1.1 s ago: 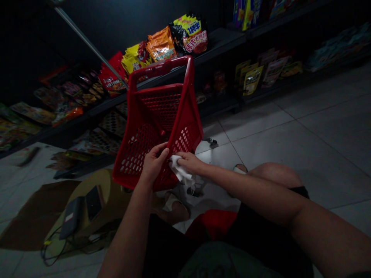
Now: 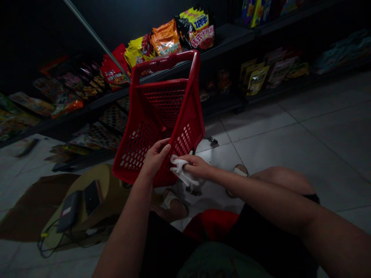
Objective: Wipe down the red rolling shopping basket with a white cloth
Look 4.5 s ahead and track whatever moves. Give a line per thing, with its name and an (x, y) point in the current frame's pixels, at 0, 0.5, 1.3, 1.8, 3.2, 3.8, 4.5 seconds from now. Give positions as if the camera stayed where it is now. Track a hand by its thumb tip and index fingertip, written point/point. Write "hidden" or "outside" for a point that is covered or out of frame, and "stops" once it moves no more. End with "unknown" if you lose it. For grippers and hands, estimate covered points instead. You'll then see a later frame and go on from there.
white cloth: (183, 171) (180, 174) (174, 169) (184, 180) (186, 189) (172, 178) (185, 161)
right hand: (184, 168)/(175, 163) (177, 166)/(169, 164) (179, 173)/(171, 161) (183, 174)/(174, 170) (180, 181)/(175, 181) (180, 181)/(172, 174) (188, 164)/(185, 155)

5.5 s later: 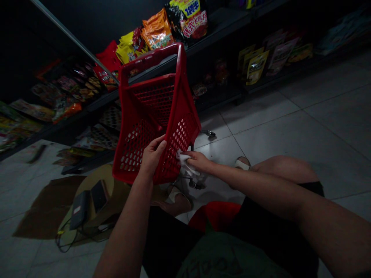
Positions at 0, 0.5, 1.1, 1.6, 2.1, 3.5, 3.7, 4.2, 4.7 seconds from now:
white cloth: (187, 164) (193, 169) (192, 169) (190, 157) (184, 148) (199, 138) (193, 133) (193, 129) (191, 141)
red rolling shopping basket: (157, 119) (157, 121) (158, 123) (158, 123) (157, 125) (157, 130) (156, 130) (154, 130) (153, 131)
left hand: (166, 142)/(166, 136) (166, 143)/(166, 137) (167, 144)/(166, 137) (168, 137)/(169, 134) (172, 141)/(172, 136) (173, 137)/(170, 130) (175, 133)/(175, 128) (173, 136)/(172, 130) (173, 136)/(173, 129)
right hand: (188, 161)/(181, 156) (190, 160)/(184, 159) (189, 159)/(184, 157) (190, 152)/(186, 147) (187, 146)/(185, 138) (199, 132)/(194, 129) (196, 133)/(191, 127) (196, 131)/(190, 127) (190, 132)/(189, 128)

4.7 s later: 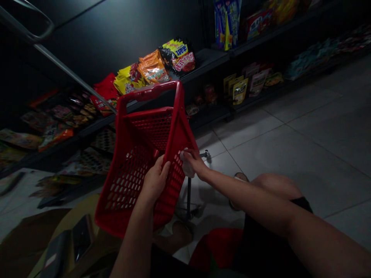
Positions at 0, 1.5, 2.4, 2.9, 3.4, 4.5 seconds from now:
white cloth: (187, 164) (193, 155) (192, 160) (191, 163) (188, 166) (189, 178)

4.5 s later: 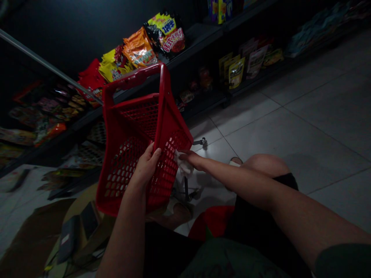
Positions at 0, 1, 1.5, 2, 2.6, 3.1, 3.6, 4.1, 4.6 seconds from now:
white cloth: (184, 164) (177, 162) (178, 162) (177, 167) (177, 167) (178, 172) (179, 178) (177, 187) (177, 192)
red rolling shopping basket: (143, 141) (143, 140) (142, 137) (143, 137) (142, 137) (144, 134) stops
left hand: (161, 149)/(161, 141) (160, 148)/(160, 140) (160, 148)/(161, 140) (160, 147)/(161, 140) (161, 145)/(162, 138) (162, 142)/(163, 136) stops
right hand: (181, 158)/(176, 153) (179, 165)/(175, 158) (181, 166)/(176, 160) (178, 170)/(174, 163) (181, 170)/(175, 164) (181, 175)/(175, 168) (183, 181)/(176, 174) (180, 185)/(173, 179) (181, 190)/(174, 187)

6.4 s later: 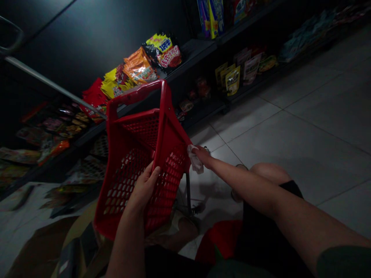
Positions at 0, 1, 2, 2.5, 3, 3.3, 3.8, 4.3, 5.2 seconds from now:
white cloth: (195, 158) (190, 163) (192, 166) (196, 165) (195, 169) (191, 166) (197, 170) (193, 173) (192, 176)
right hand: (192, 150)/(189, 150) (187, 159)/(184, 153) (189, 160)/(185, 155) (194, 163)/(191, 154) (190, 163)/(188, 158) (191, 166)/(187, 158) (193, 165)/(189, 159) (192, 169)/(186, 161) (190, 175)/(185, 168)

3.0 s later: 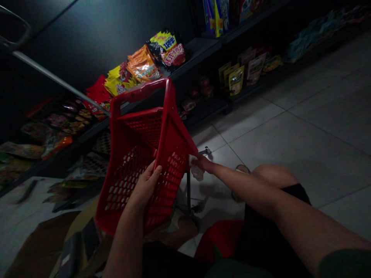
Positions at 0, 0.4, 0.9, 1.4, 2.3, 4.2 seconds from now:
white cloth: (196, 168) (192, 165) (198, 169) (194, 171) (192, 175) hidden
right hand: (192, 161)/(189, 157) (192, 165)/(188, 156) (194, 164)/(190, 158) (193, 168)/(188, 160) (191, 174)/(186, 166) unknown

